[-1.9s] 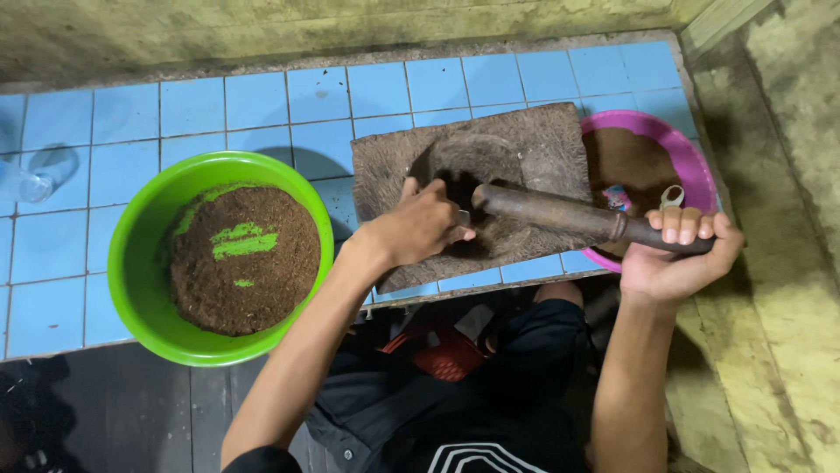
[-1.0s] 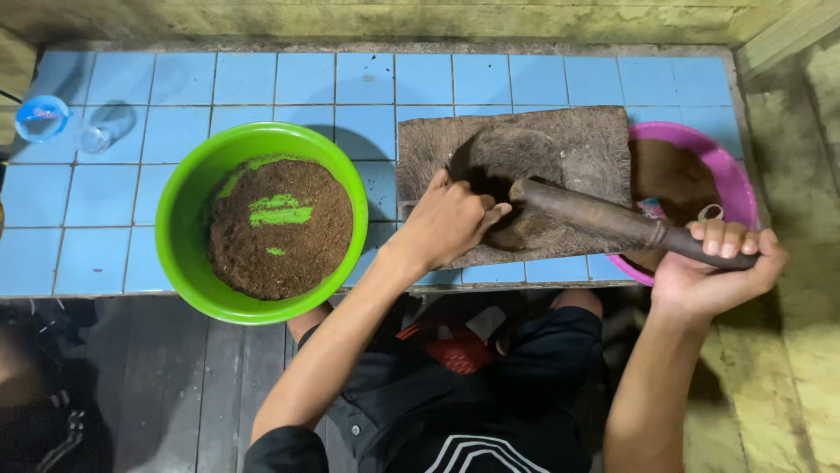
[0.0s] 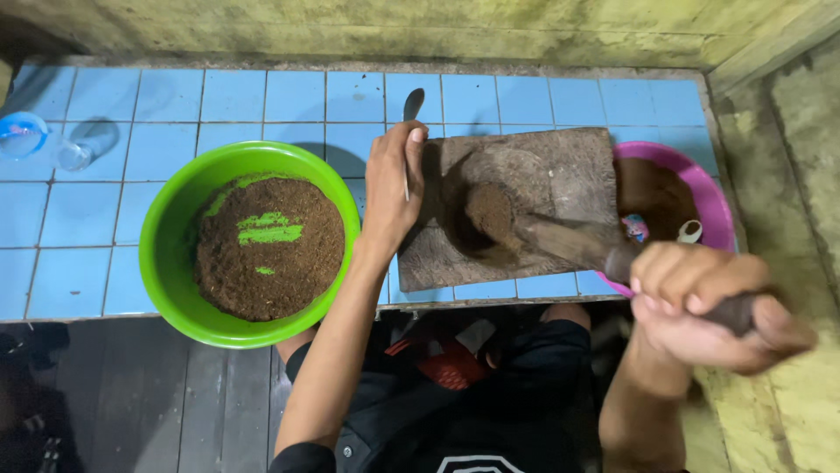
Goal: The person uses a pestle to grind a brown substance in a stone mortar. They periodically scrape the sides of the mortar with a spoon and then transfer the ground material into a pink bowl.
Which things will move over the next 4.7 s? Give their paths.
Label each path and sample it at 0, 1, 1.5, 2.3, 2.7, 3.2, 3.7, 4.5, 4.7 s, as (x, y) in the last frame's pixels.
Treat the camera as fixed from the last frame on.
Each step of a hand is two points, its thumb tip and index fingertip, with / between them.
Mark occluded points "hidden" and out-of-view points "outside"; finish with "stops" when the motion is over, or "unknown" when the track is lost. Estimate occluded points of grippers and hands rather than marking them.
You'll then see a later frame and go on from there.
dark brown pestle: (610, 260) (552, 257) (543, 259) (522, 238) (550, 256) (560, 261) (552, 255) (541, 240) (535, 246)
right hand: (773, 310)/(696, 308) (672, 310)/(620, 310) (648, 306)/(602, 306) (606, 265)/(572, 274) (656, 317)/(607, 319) (692, 313)/(631, 317) (669, 284)/(620, 297) (657, 256)/(612, 271) (624, 262)/(589, 276)

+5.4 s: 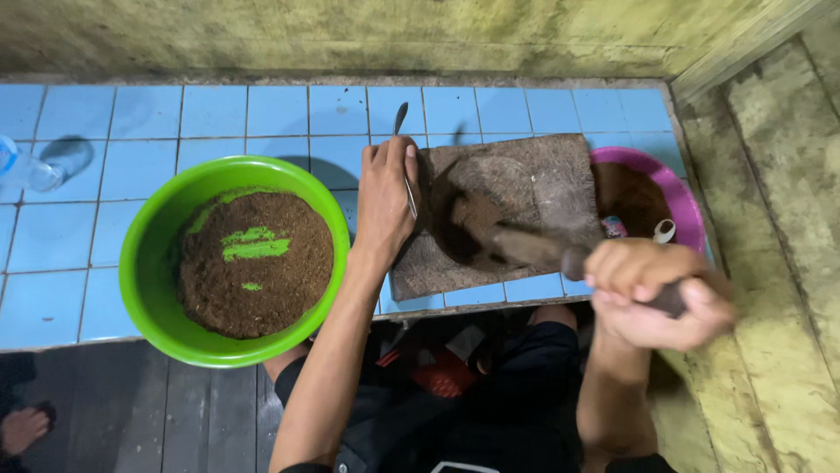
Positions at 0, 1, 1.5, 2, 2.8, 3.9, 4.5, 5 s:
dark brown pestle: (567, 260) (551, 255) (538, 257) (523, 255) (546, 245) (550, 258) (562, 276) (550, 263)
right hand: (698, 292)/(642, 300) (652, 275)/(611, 292) (622, 285)/(586, 293) (593, 283)/(562, 296) (649, 301)/(600, 302) (659, 316)/(614, 314) (692, 351)/(631, 346) (664, 325)/(617, 323)

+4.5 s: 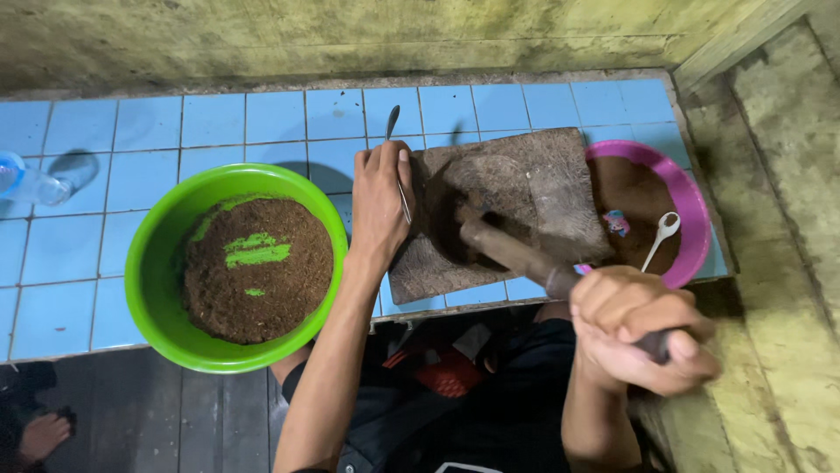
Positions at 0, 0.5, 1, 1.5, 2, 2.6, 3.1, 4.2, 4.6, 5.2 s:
dark brown pestle: (551, 276) (539, 263) (548, 266) (536, 256) (533, 254) (539, 254) (537, 253) (529, 256) (516, 244) (516, 244)
right hand: (682, 349)/(622, 344) (653, 323)/(608, 321) (665, 321)/(614, 320) (639, 290)/(596, 295) (609, 277)/(580, 288) (633, 284)/(596, 293) (621, 281)/(589, 290) (604, 291)/(572, 299) (593, 273)/(562, 283) (591, 266)/(558, 279)

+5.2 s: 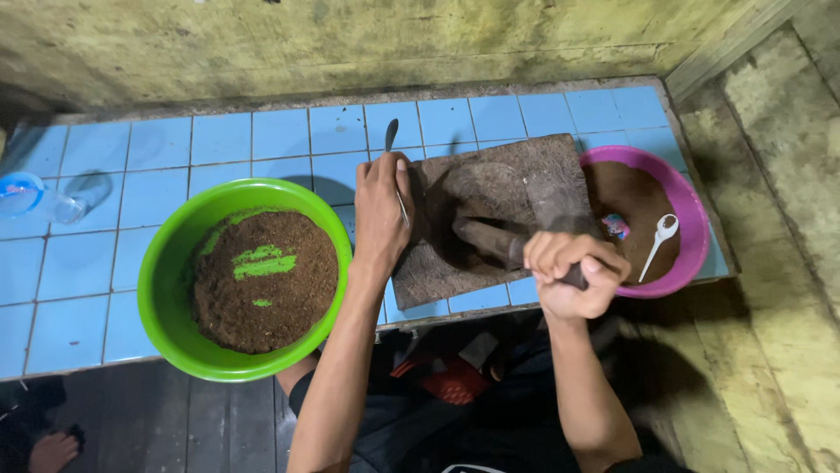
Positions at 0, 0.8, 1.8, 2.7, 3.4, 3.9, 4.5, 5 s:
dark brown pestle: (512, 247) (537, 254) (539, 259) (521, 252) (531, 260) (508, 253) (544, 250) (539, 256)
right hand: (583, 266)/(554, 280) (637, 301)/(593, 304) (650, 304)/(602, 302) (581, 269)/(558, 287) (603, 282)/(574, 292) (559, 269)/(536, 283) (627, 264)/(595, 276) (616, 280)/(588, 287)

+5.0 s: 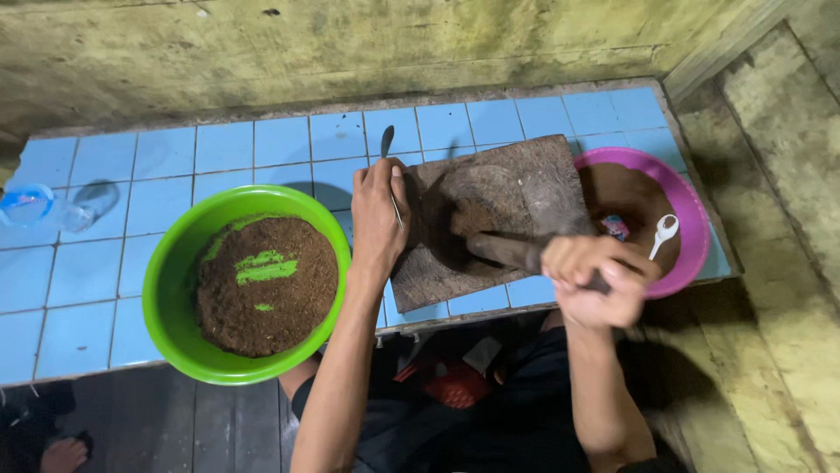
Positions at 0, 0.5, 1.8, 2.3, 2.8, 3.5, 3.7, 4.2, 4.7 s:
dark brown pestle: (530, 256) (518, 257) (510, 252) (524, 245) (524, 271) (501, 261) (526, 265) (518, 261) (524, 251)
right hand: (606, 278)/(579, 286) (599, 262)/(574, 275) (605, 303)/(571, 301) (617, 285)/(583, 289) (622, 316)/(584, 320) (553, 290)/(531, 297) (618, 292)/(586, 297) (588, 283)/(566, 294) (599, 268)/(574, 280)

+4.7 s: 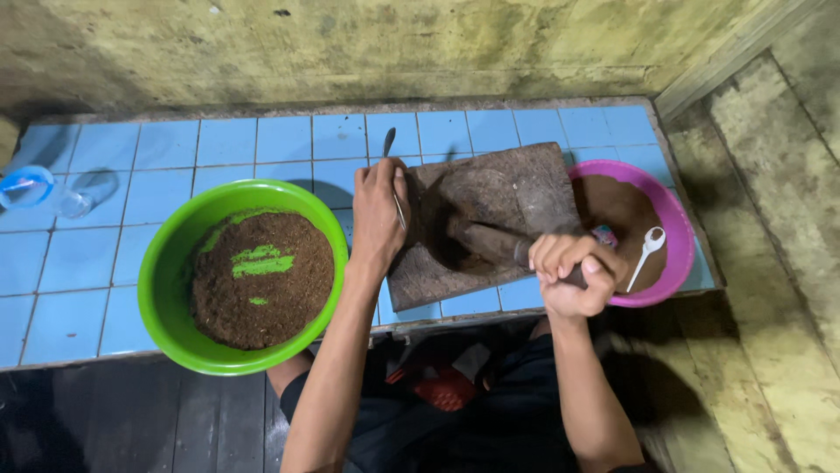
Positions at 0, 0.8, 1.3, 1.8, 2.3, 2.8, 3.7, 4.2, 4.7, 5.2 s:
dark brown pestle: (517, 250) (512, 263) (529, 279) (513, 261) (512, 254) (511, 249) (548, 273) (530, 252) (565, 266) (574, 260)
left hand: (397, 171)/(404, 173) (403, 169)/(409, 169) (407, 167)/(410, 166) (407, 168)/(409, 164) (405, 171)/(406, 168) (401, 173)/(406, 169) (404, 171)/(411, 164) (403, 170)/(412, 163) (401, 169)/(408, 167) (392, 166)/(402, 144)
right hand: (587, 267)/(563, 279) (565, 272)/(544, 296) (605, 302)/(581, 314) (565, 272)/(551, 291) (570, 268)/(554, 283) (567, 259)/(551, 274) (630, 317)/(606, 322) (574, 280)/(584, 291) (685, 299)/(647, 306) (700, 253)/(663, 271)

